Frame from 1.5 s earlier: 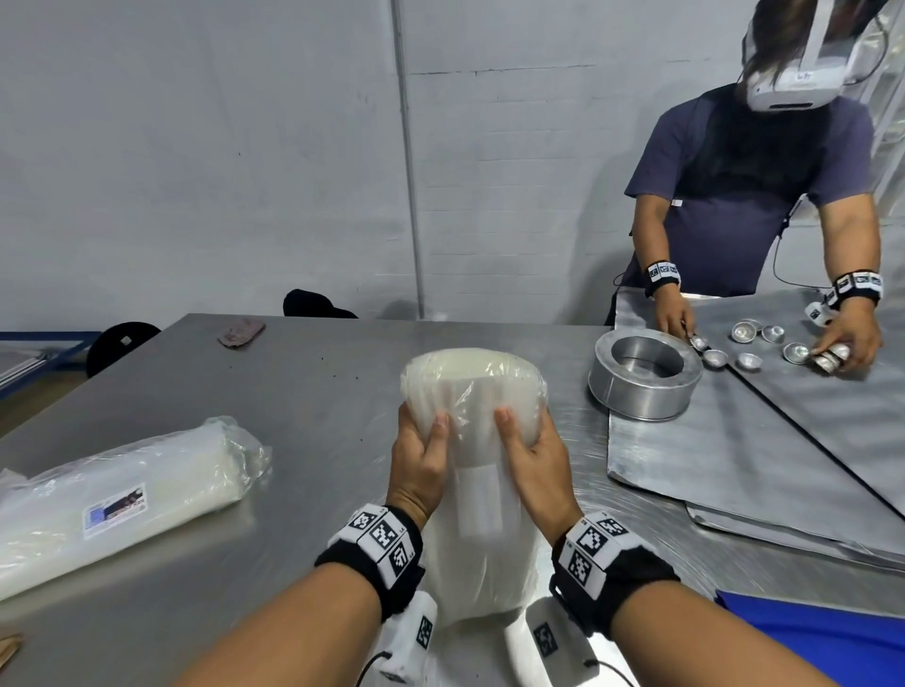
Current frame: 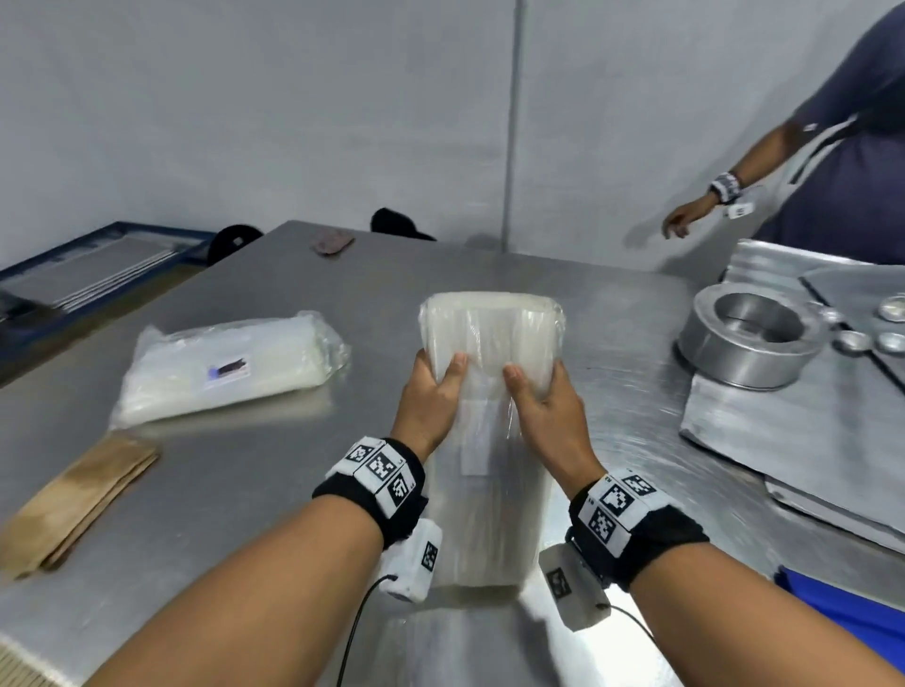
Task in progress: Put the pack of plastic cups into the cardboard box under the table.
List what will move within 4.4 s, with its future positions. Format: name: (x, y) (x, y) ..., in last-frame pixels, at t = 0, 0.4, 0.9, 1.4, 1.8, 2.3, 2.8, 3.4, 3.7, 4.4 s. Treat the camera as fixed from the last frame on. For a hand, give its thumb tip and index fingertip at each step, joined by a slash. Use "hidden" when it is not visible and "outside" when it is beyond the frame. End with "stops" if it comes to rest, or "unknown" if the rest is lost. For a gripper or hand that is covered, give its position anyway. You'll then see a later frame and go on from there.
clear plastic-wrapped pack with plain label: (486, 436) (273, 515) outside outside outside outside outside (35, 672) (95, 634) (175, 598)
left hand: (454, 352)/(446, 347) (213, 411)/(214, 402) outside outside outside outside outside (21, 587)/(44, 573) (81, 559)/(110, 538) (167, 541)/(192, 514)
right hand: (504, 366)/(515, 356) (272, 420)/(293, 400) outside outside outside outside outside (53, 591)/(93, 573) (116, 561)/(148, 558) (194, 547)/(232, 537)

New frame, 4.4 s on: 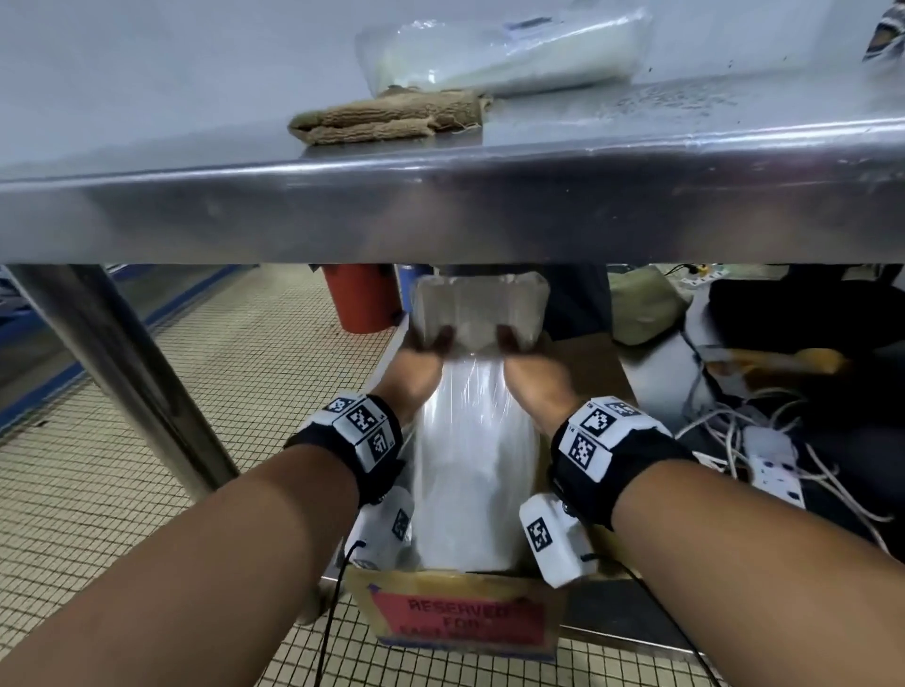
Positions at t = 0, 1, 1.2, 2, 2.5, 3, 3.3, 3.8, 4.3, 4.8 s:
clear plastic-wrapped pack with plain label: (477, 422) (479, 474) (473, 494) (467, 441) (467, 441) (467, 441) hidden hidden hidden hidden
clear plastic-wrapped pack with purple label: (506, 52) (506, 52) (506, 52) (506, 52) (506, 52) (506, 52) (506, 52) (498, 80) (512, 129) (511, 76)
left hand: (458, 321)/(444, 323) (461, 425)/(446, 441) (457, 432)/(452, 446) (402, 407)/(405, 426) outside/(320, 62) outside outside outside/(422, 8) (484, 31)/(460, 93) outside/(475, 52)
right hand: (499, 327)/(522, 337) (493, 424)/(512, 433) (480, 425)/(492, 431) (454, 391)/(481, 413) outside/(472, 59) outside outside (565, 4)/(607, 48) outside/(603, 92) outside

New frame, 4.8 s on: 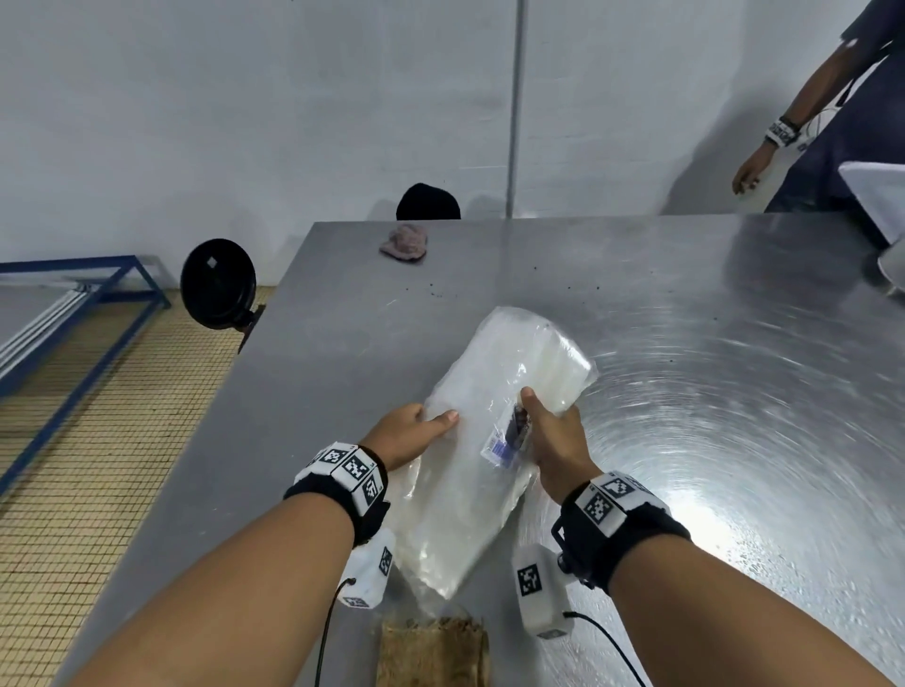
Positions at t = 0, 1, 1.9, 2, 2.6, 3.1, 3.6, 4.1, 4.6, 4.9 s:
clear plastic-wrapped pack with purple label: (484, 442) (506, 361) (497, 385) (497, 385) (494, 389) (492, 380) (501, 380) (491, 371) (488, 393) (479, 418)
left hand: (462, 406)/(447, 422) (467, 251)/(458, 248) (438, 281)/(432, 277) (437, 270)/(436, 253) (426, 270)/(465, 274) (409, 221)/(439, 240) (438, 296)/(432, 267) (444, 319)/(431, 288) (444, 319)/(424, 286) (420, 316)/(404, 277)
right hand: (524, 387)/(533, 388) (563, 256)/(567, 232) (568, 264)/(574, 277) (561, 265)/(568, 287) (510, 217)/(499, 260) (597, 203)/(549, 228) (574, 289)/(559, 281) (536, 311)/(531, 303) (531, 321)/(526, 319) (539, 312)/(527, 306)

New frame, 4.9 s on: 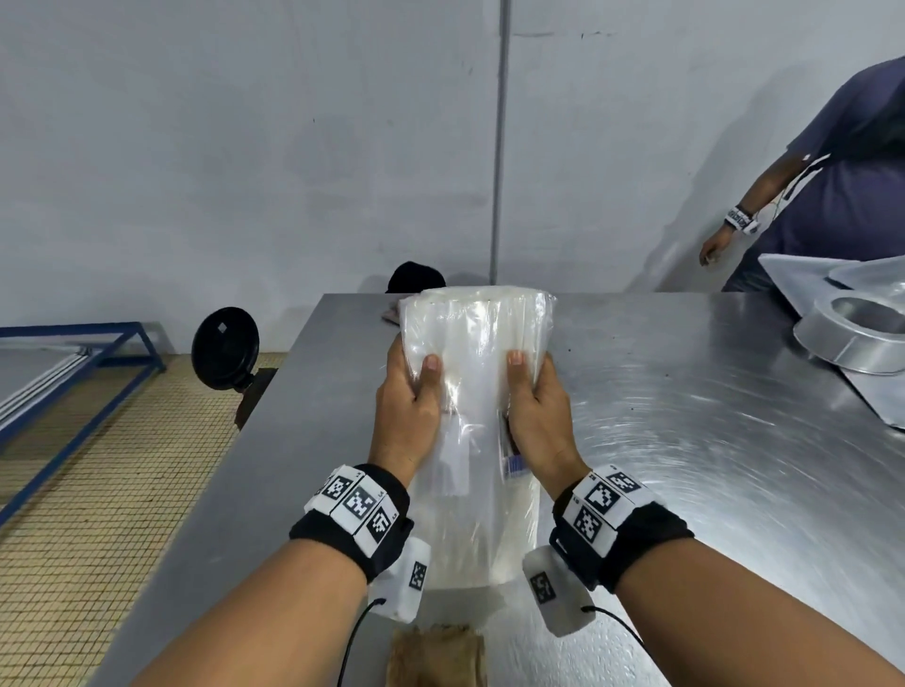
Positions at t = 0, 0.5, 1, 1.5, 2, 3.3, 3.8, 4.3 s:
clear plastic-wrapped pack with purple label: (474, 432) outside hidden hidden outside outside outside outside
left hand: (432, 354)/(420, 329) (433, 527)/(411, 478) outside outside outside outside outside outside
right hand: (514, 349)/(507, 347) (578, 531)/(550, 528) outside outside outside unknown

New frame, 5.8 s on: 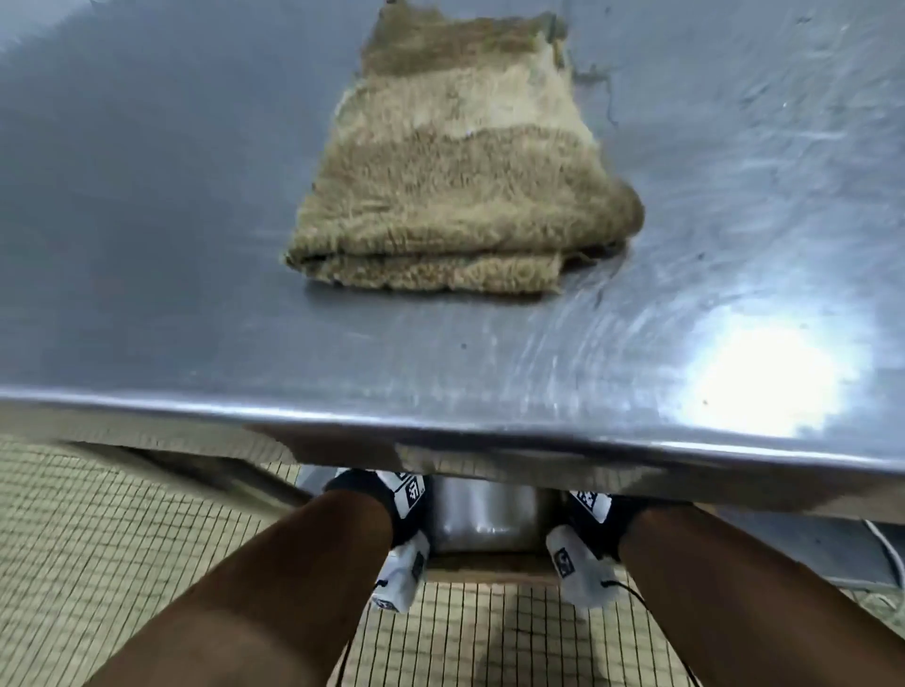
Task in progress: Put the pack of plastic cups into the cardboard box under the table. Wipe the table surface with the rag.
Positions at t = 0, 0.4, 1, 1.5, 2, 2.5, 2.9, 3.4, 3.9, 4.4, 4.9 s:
folded brown rag: (464, 156) (464, 156) (464, 156) (453, 139) (476, 222) (463, 223) (548, 322) (598, 253) (740, 372) (880, 233) outside

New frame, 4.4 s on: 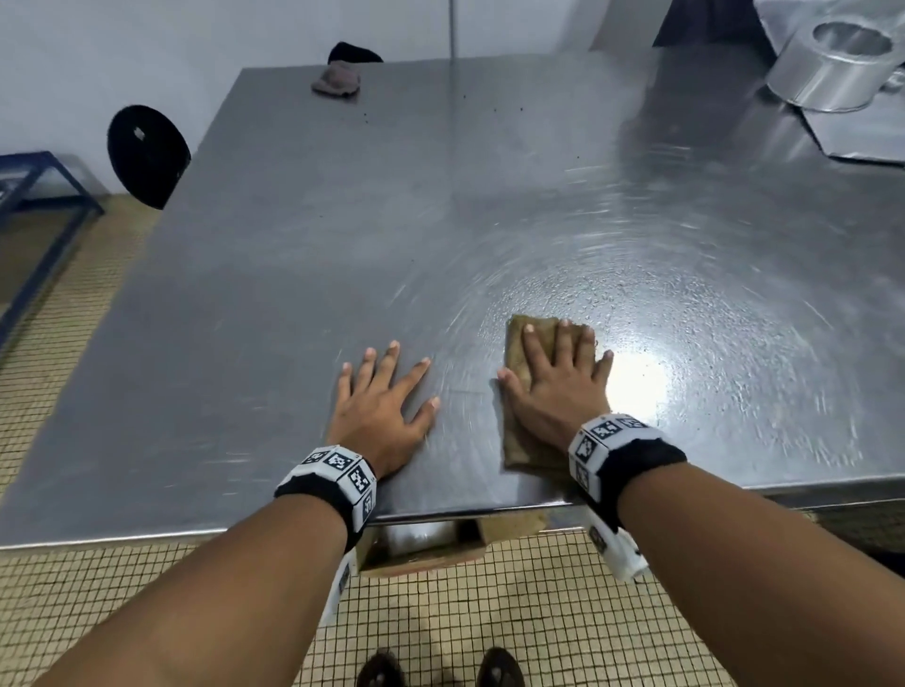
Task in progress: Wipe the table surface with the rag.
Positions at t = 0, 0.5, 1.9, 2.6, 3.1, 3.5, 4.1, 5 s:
folded brown rag: (547, 392) (544, 449) (694, 445) (829, 356) (726, 392) (816, 405) (719, 320) (740, 302)
left hand: (433, 400)/(423, 354) (440, 395)/(427, 352) (585, 379)/(555, 337) (652, 377)/(618, 333) (650, 377)/(620, 335) (560, 344)/(534, 308) (528, 311)/(510, 275) (491, 267)/(476, 239)
right hand: (503, 368)/(528, 325) (513, 438)/(521, 380) (698, 435)/(690, 376) (815, 324)/(826, 293) (725, 378)/(715, 332) (811, 369)/(808, 330) (686, 284)/(700, 255) (717, 261)/(731, 238)

